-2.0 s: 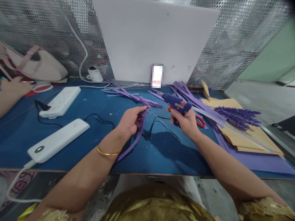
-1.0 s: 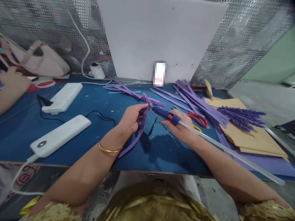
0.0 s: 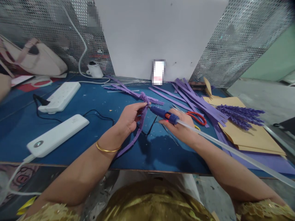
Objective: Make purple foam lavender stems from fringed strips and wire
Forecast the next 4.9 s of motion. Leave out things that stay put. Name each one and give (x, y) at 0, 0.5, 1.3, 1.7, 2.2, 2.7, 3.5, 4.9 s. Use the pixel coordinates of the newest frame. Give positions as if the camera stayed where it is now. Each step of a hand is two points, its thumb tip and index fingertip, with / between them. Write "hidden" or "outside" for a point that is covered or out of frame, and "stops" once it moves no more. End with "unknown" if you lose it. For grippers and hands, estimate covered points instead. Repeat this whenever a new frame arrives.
blue hot glue gun: (165, 115) (163, 117) (162, 119) (161, 121) (163, 119) (173, 106) (161, 108) (161, 108)
purple fringed strip wound on wire stem: (145, 112) (144, 112) (143, 113) (142, 114) (141, 112) (144, 111) (167, 116) (168, 124)
left hand: (149, 103)/(149, 103) (149, 103)/(149, 103) (149, 103)/(148, 103) (149, 103)/(148, 103) (147, 102)/(146, 102) (147, 104)/(149, 103) (172, 116)/(169, 119) (170, 126)/(171, 126)
right hand: (159, 119)/(166, 120) (158, 122)/(167, 122) (157, 125)/(167, 125) (157, 126)/(167, 126) (158, 125)/(167, 124) (168, 108)/(168, 109) (170, 110)/(164, 108) (165, 117)/(169, 118)

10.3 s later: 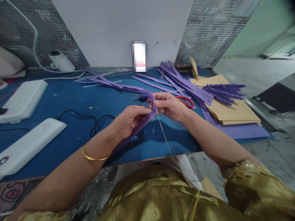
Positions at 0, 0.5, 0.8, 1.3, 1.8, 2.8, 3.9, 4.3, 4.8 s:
purple fringed strip wound on wire stem: (153, 111) (152, 112) (153, 111) (152, 110) (150, 111) (153, 112) (151, 107) (139, 101) (139, 101)
left hand: (154, 110)/(154, 112) (155, 114)/(154, 115) (155, 114)/(154, 116) (156, 115)/(155, 114) (155, 112)/(154, 112) (155, 113)/(154, 115) (155, 115)/(154, 114) (145, 102)/(142, 102) (138, 96)/(142, 98)
right hand: (153, 103)/(152, 103) (150, 106)/(150, 104) (147, 109)/(152, 105) (145, 109)/(152, 106) (151, 95)/(150, 103) (151, 105)/(152, 104) (144, 108)/(151, 106) (142, 106)/(145, 113) (145, 107)/(145, 112)

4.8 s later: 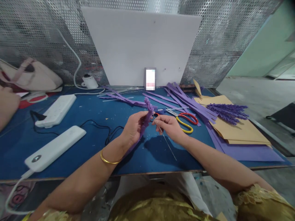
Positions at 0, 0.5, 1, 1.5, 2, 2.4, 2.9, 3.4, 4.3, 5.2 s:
left hand: (150, 112)/(153, 113) (154, 116)/(153, 115) (157, 115)/(156, 112) (156, 116)/(150, 117) (157, 115)/(152, 116) (157, 116)/(153, 117) (153, 109)/(151, 111) (156, 115)/(151, 116) (151, 108)/(150, 111) (143, 104)/(139, 118)

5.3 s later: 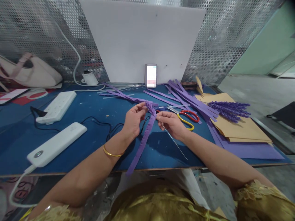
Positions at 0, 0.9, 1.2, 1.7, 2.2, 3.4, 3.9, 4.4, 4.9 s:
left hand: (149, 105)/(145, 108) (158, 111)/(152, 114) (157, 111)/(153, 114) (156, 110)/(153, 112) (156, 110)/(154, 114) (155, 109)/(153, 110) (152, 106)/(149, 108) (147, 101)/(146, 102) (148, 102)/(145, 107)

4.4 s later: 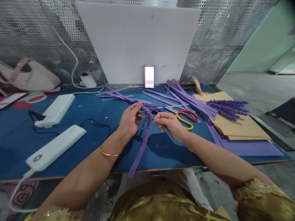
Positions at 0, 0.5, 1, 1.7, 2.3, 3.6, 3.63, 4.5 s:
left hand: (145, 102)/(144, 103) (146, 103)/(143, 108) (148, 106)/(144, 109) (143, 101)/(145, 104) (150, 107)/(146, 110) (155, 111)/(152, 114) (154, 110)/(152, 113) (143, 101)/(141, 107)

